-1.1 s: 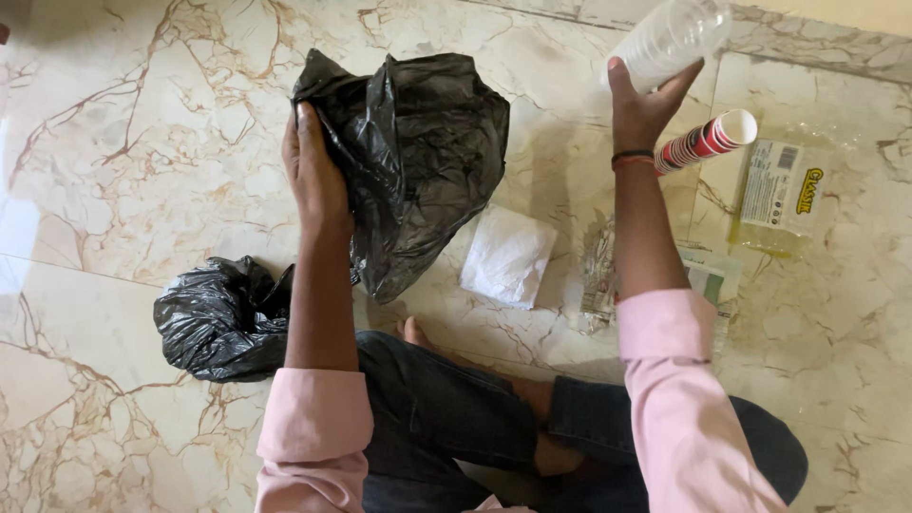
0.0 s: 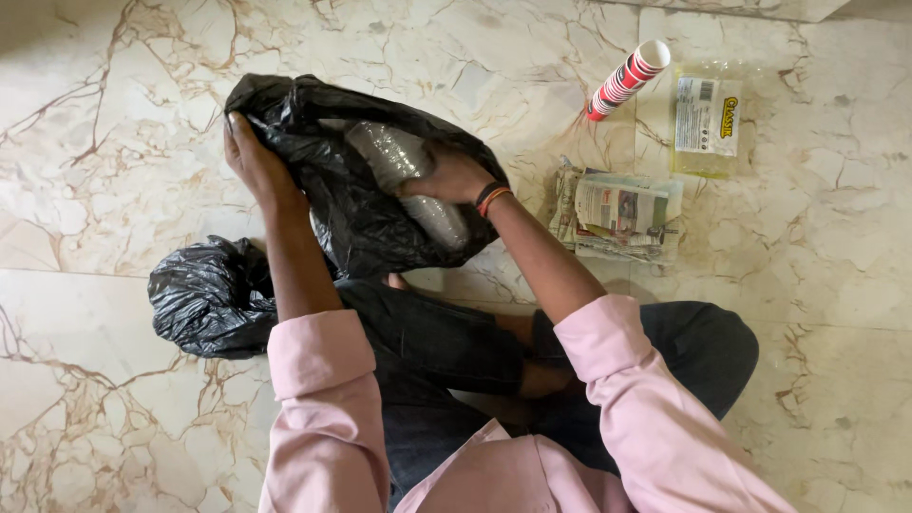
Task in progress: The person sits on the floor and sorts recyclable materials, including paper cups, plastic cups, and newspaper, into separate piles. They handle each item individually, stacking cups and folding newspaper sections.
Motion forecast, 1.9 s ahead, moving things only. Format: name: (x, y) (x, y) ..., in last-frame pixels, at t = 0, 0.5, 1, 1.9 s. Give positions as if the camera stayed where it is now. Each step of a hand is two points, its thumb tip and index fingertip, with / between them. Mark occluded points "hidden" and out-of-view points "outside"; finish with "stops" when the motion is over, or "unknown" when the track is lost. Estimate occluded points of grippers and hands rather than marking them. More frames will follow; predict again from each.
open black plastic bag: (363, 178) (376, 192) (401, 178) (385, 186)
stack of clear plastic cups: (410, 182) (394, 188) (411, 206) (411, 206)
stack of red paper cups: (627, 80) (627, 80) (627, 80) (493, 188)
left hand: (234, 114)/(247, 100) (271, 113)/(278, 97) (287, 98)/(295, 84) (274, 111)/(287, 98)
right hand: (397, 189)/(425, 144) (385, 224)/(403, 171) (614, 95)/(686, 76) (468, 228)/(473, 192)

